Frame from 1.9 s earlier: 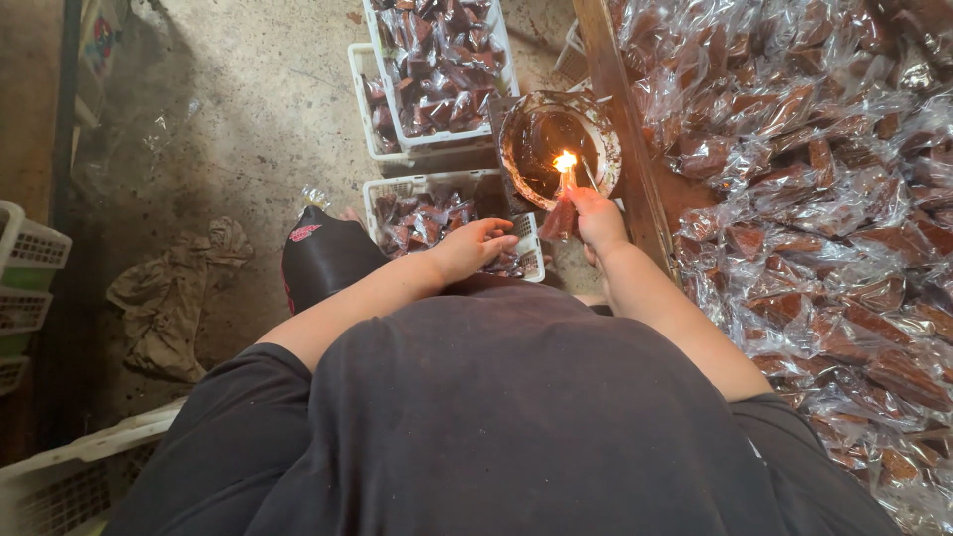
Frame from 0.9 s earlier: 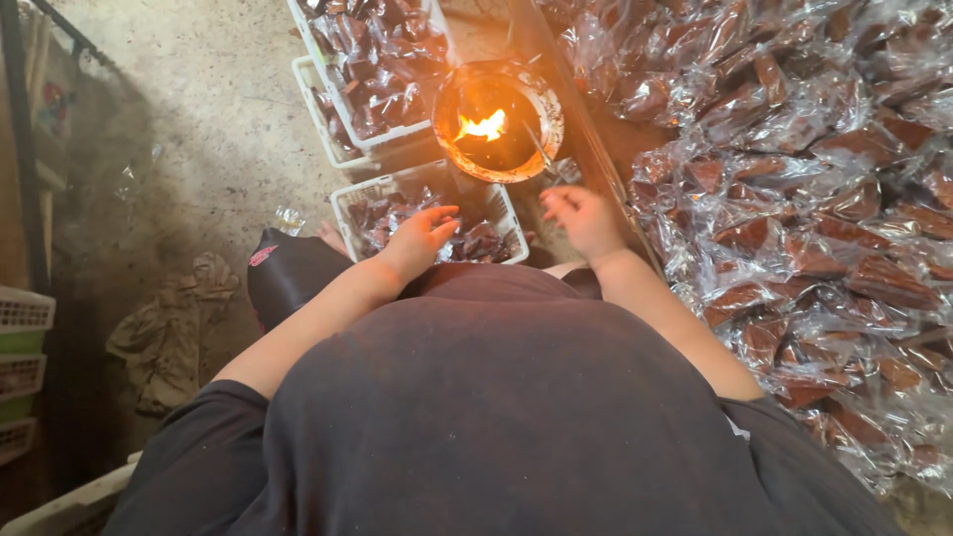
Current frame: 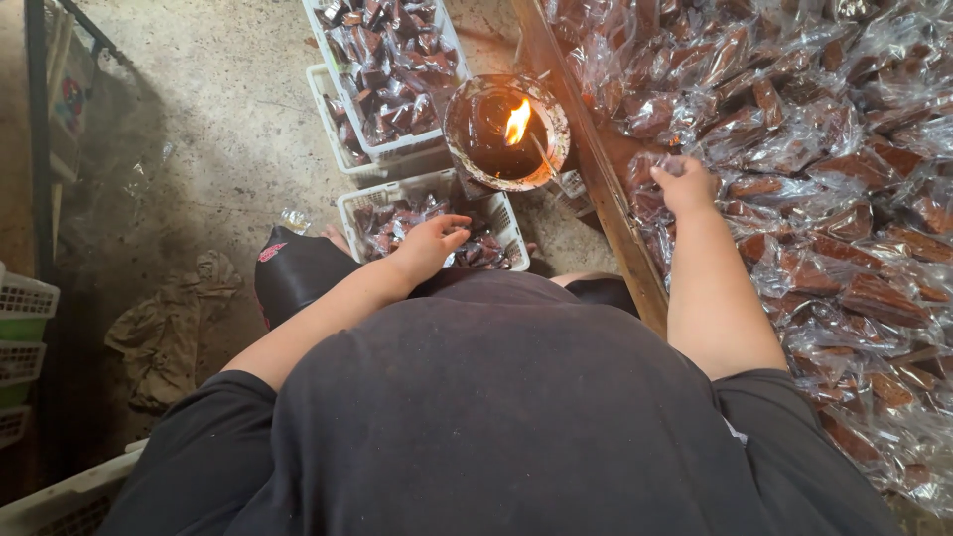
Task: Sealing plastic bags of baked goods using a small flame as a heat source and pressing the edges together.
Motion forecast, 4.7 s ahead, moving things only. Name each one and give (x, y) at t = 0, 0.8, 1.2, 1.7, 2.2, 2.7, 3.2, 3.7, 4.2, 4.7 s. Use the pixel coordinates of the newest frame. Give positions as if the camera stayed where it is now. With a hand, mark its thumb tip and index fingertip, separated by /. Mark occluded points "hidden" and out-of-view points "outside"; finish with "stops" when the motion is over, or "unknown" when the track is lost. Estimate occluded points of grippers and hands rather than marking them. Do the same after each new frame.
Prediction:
brown cake slice in clear bag: (666, 167) (474, 201) (475, 203) (470, 206) (478, 216) (473, 228) (482, 225) (497, 206) (497, 213) (523, 237)
left hand: (464, 237)/(468, 224) (463, 215)/(455, 192) (459, 211)/(450, 194) (464, 220)/(456, 194) (466, 216)/(476, 206) (464, 212)/(456, 215) (487, 262)/(485, 207) (477, 238)/(460, 197) (475, 245)/(472, 256) (457, 220)/(455, 193)
right hand: (645, 171)/(664, 164) (541, 180)/(534, 181) (512, 205)/(515, 198) (510, 210)/(515, 210) (474, 235)/(468, 239) (514, 196)/(520, 157) (500, 212)/(509, 211) (502, 178)/(507, 198) (508, 173)/(507, 197) (525, 227)/(532, 235)

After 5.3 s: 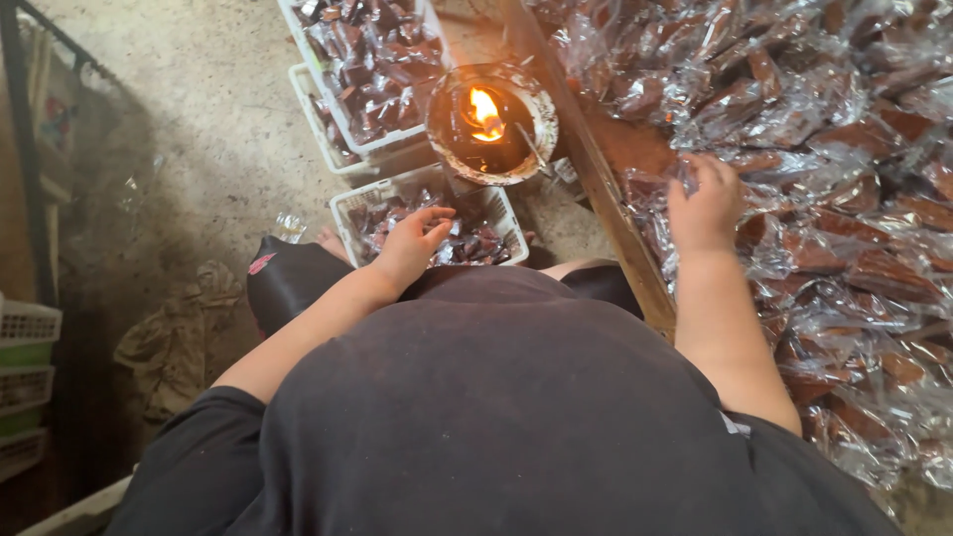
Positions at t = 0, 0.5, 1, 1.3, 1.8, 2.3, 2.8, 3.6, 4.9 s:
brown cake slice in clear bag: hidden (697, 167) (614, 135) (468, 210) (467, 217) (470, 212) (496, 185) (480, 240) hidden
brown cake slice in clear bag: hidden hidden hidden (645, 186) (645, 186) (645, 186) (645, 186) (645, 186) (470, 221)
left hand: (449, 228)/(453, 214) (453, 233)/(458, 221) (479, 238)/(459, 188) (471, 234)/(463, 201) (463, 230)/(455, 215) (479, 250)/(470, 234) (467, 236)/(462, 206) (463, 229)/(475, 207) (475, 236)/(474, 211)
right hand: (672, 188)/(685, 163) (670, 185)/(671, 178) (647, 139)/(648, 152) (514, 204)/(507, 201) (469, 233)/(478, 199) (512, 166)/(506, 176) (494, 159)/(494, 178) (482, 217)/(483, 236) (497, 220)/(497, 191)

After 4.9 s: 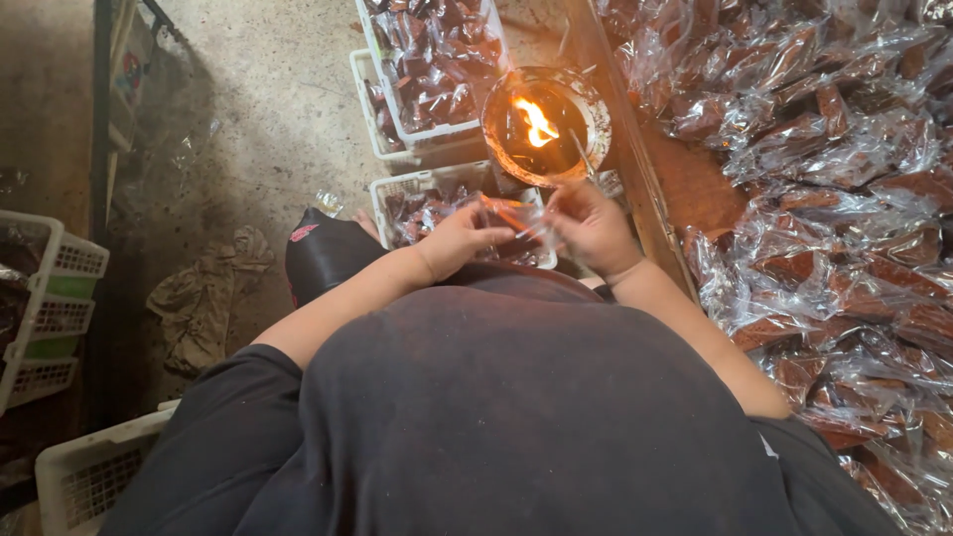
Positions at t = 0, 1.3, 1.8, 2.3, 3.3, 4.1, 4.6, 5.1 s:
brown cake slice in clear bag: (511, 217) (493, 210) (486, 223) (554, 184) hidden hidden hidden hidden
left hand: (513, 233)/(515, 209) (504, 240)/(496, 218) (472, 184)/(490, 176) (467, 187)/(478, 180) (475, 210)/(474, 200) (494, 229)/(494, 219) (495, 229)/(495, 221) (504, 229)/(504, 230)
right hand: (537, 220)/(542, 192) (517, 188)/(516, 163) (490, 223)/(490, 225) (545, 158)/(546, 177) (568, 229)/(560, 221) unknown

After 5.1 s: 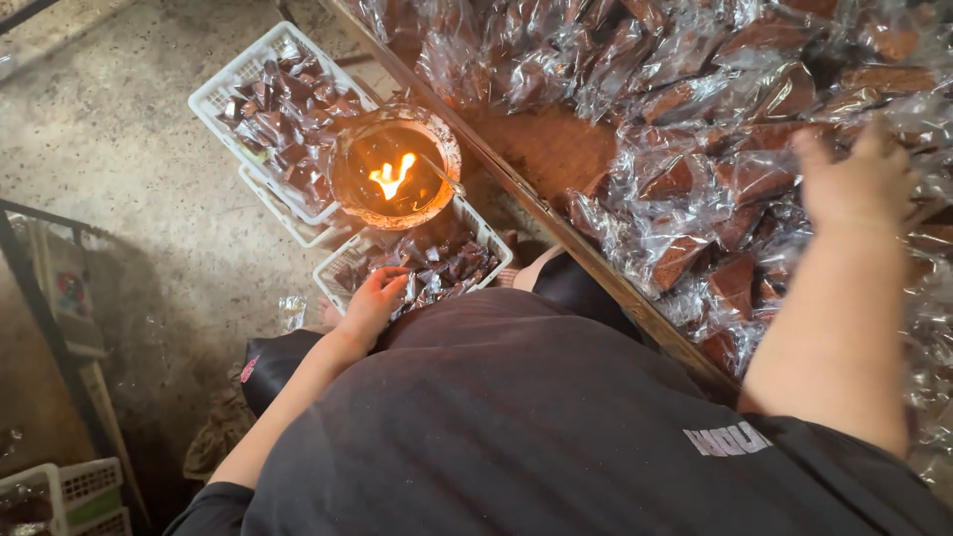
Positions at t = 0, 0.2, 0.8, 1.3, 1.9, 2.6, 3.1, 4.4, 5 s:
brown cake slice in clear bag: hidden hidden (608, 77) (644, 53) (422, 268) (423, 250) (425, 245) (408, 220) (430, 272)
left hand: (402, 277)/(409, 275) (410, 280)/(416, 280) (403, 286)/(407, 286) (387, 276)/(392, 270) (398, 240)/(423, 254) (414, 247)/(406, 239) (410, 253)/(395, 241) (420, 228)/(434, 241) (432, 266)/(414, 245)
right hand: (811, 124)/(893, 103) (747, 126)/(808, 105) (593, 99)/(631, 62) (621, 65)/(661, 39) (436, 281)/(404, 256) (453, 229)/(447, 174) (457, 210)/(457, 162) (468, 184)/(464, 186) (436, 262)/(451, 265)

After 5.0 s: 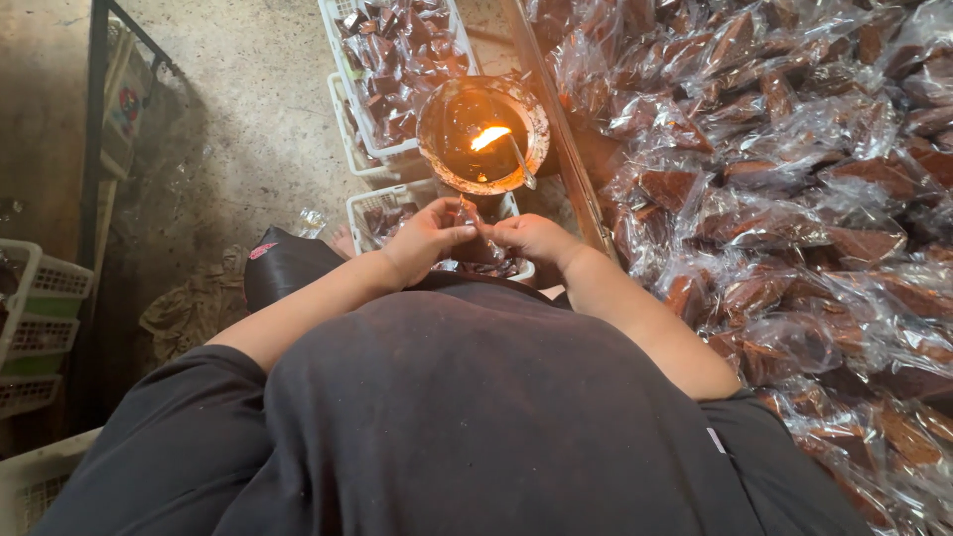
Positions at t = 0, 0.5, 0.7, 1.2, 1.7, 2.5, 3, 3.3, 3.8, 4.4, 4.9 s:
brown cake slice in clear bag: hidden hidden (667, 156) (666, 115) (621, 133) (500, 226) (504, 223) (478, 187) (504, 220) hidden hidden
brown cake slice in clear bag: hidden hidden hidden hidden hidden hidden hidden hidden (648, 179) (578, 188) (522, 196)
left hand: (478, 230)/(469, 204) (424, 211)/(415, 206) (329, 235)/(304, 225) (260, 296)/(259, 336) (283, 288)/(272, 314) (490, 216)/(483, 215) (513, 255)/(497, 222) (488, 190)/(490, 203) (502, 237)/(497, 217) (473, 221)/(455, 211) (486, 234)/(473, 187)
right hand: (482, 229)/(492, 239) (632, 180)/(643, 150) (655, 186)/(670, 156) (644, 136)/(676, 125) (604, 144)/(627, 140) (525, 191)/(524, 167) (527, 190)/(530, 202) (568, 161)/(561, 163) (523, 194)/(523, 200) (608, 187)/(624, 150) (571, 174)/(554, 174)

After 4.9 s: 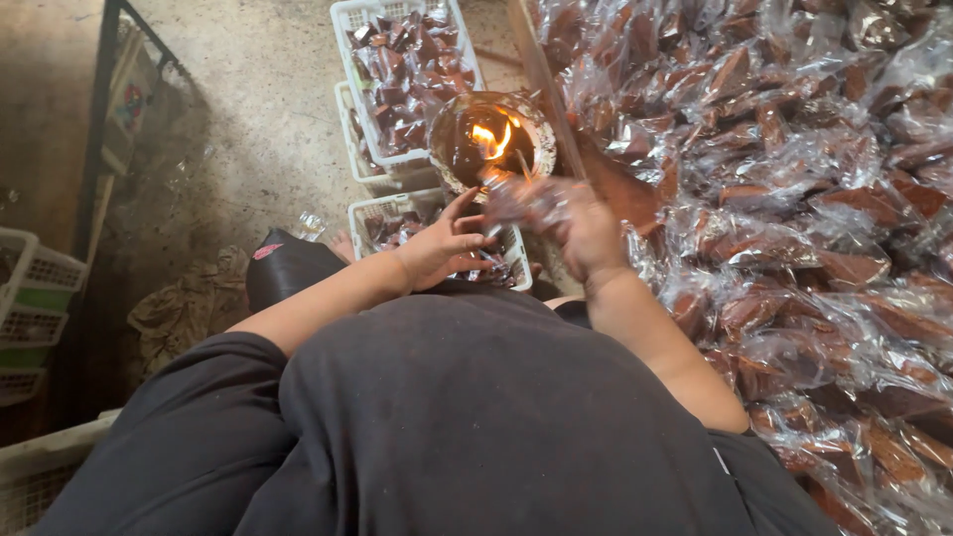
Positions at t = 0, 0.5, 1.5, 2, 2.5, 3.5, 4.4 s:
brown cake slice in clear bag: (524, 204) (486, 217) (494, 233) (499, 234) (474, 194) hidden hidden
left hand: (488, 240)/(475, 194) (480, 223)/(474, 200) (486, 225)/(480, 226) (496, 252)/(491, 226) (481, 199)/(486, 216) (488, 234)/(469, 217) (477, 227)/(481, 217)
right hand: (573, 185)/(556, 184) (555, 196)/(542, 205) (511, 217)/(527, 170) (512, 214)/(517, 225) (550, 185)/(545, 186) (591, 172)/(600, 167) (653, 166)/(660, 160)

